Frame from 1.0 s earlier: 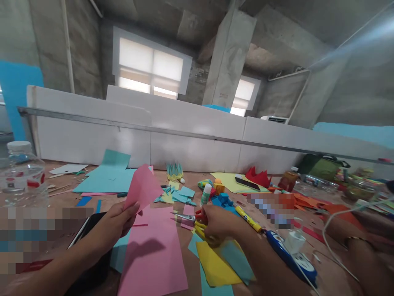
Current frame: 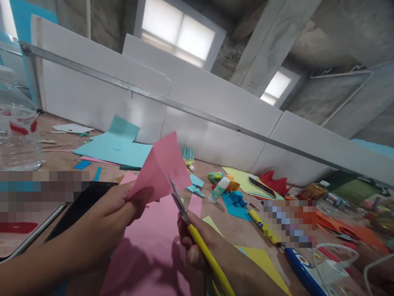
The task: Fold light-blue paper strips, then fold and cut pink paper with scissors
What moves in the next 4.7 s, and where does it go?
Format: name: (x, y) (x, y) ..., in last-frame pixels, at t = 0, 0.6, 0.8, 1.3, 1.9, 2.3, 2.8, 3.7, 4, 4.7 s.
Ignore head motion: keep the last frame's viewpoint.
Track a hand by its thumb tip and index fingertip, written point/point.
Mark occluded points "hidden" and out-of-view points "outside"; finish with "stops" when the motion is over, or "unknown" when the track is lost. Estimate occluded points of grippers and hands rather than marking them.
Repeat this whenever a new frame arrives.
small folded pink paper: (163, 170) (164, 172) (165, 173) (165, 173) (165, 172) (165, 173) (163, 172) (158, 174) (157, 179) (150, 187)
red and yellow handled scissors: (188, 224) (187, 225) (187, 224) (187, 224) (187, 224) (187, 224) (187, 223) (186, 224) (185, 229) (184, 232)
left hand: (153, 188)/(139, 213) (153, 191)/(142, 213) (153, 190)/(139, 215) (154, 193)/(139, 216) (153, 193)/(136, 216) (154, 191)/(138, 216) (158, 191)/(139, 218) (162, 193)/(157, 206) (161, 201)/(158, 209) (160, 201)/(162, 208)
right hand: (173, 255)/(180, 240) (179, 252)/(183, 241) (172, 253)/(183, 241) (171, 253)/(179, 240) (175, 250)/(182, 239) (173, 252)/(181, 239) (175, 249)/(183, 238) (169, 261)/(181, 235) (175, 268)/(181, 241) (170, 274)/(180, 249)

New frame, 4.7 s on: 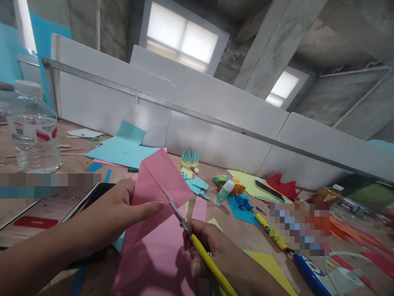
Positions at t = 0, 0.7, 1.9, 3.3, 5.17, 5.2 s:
small folded pink paper: (158, 189) (157, 190) (157, 196) (158, 198) (163, 220) (163, 220)
left hand: (167, 202)/(169, 209) (164, 202)/(167, 208) (164, 210)/(172, 207) (160, 192)/(164, 203) unknown
right hand: (177, 270)/(186, 249) (177, 274)/(187, 248) (177, 279)/(186, 250) (177, 272)/(186, 250) stops

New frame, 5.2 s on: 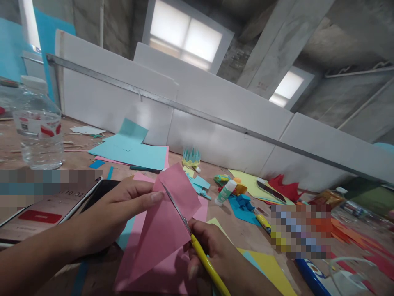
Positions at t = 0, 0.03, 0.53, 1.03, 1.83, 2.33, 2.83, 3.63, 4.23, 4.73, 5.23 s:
small folded pink paper: (166, 217) (166, 218) (168, 225) (167, 228) (165, 238) (163, 246) (162, 250) (163, 254) (171, 216) (177, 218) (187, 205)
red and yellow handled scissors: (191, 234) (191, 234) (191, 235) (191, 234) (190, 236) (190, 234) (190, 235) (191, 236) (211, 217) (226, 232) (226, 232)
right hand: (177, 271)/(185, 250) (177, 271)/(185, 250) (184, 273)/(179, 248) (179, 278)/(180, 247) (172, 281)/(177, 251) (172, 278)/(178, 251) (172, 269)/(176, 247) (180, 277)/(185, 250) (211, 224)/(213, 220) (183, 220)/(193, 207) (194, 209)/(200, 207)

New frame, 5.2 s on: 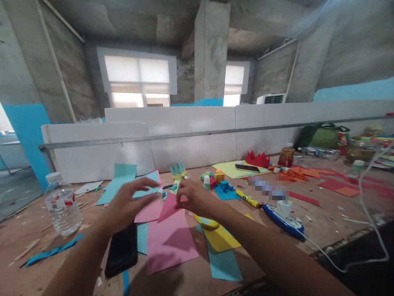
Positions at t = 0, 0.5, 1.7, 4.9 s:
small folded pink paper: (171, 206) (154, 191) (145, 211) (129, 199)
left hand: (154, 191)/(156, 185) (151, 188)/(153, 187) (146, 209)/(151, 204) (148, 277)/(164, 270)
right hand: (176, 206)/(178, 203) (162, 177)/(165, 177) (146, 202)/(152, 183) unknown

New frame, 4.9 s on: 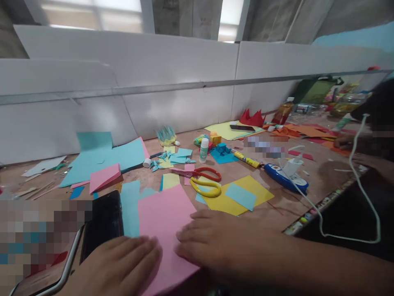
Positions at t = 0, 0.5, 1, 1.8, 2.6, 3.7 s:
large pink paper sheet: (169, 230) (176, 247) (151, 194) (159, 213) stops

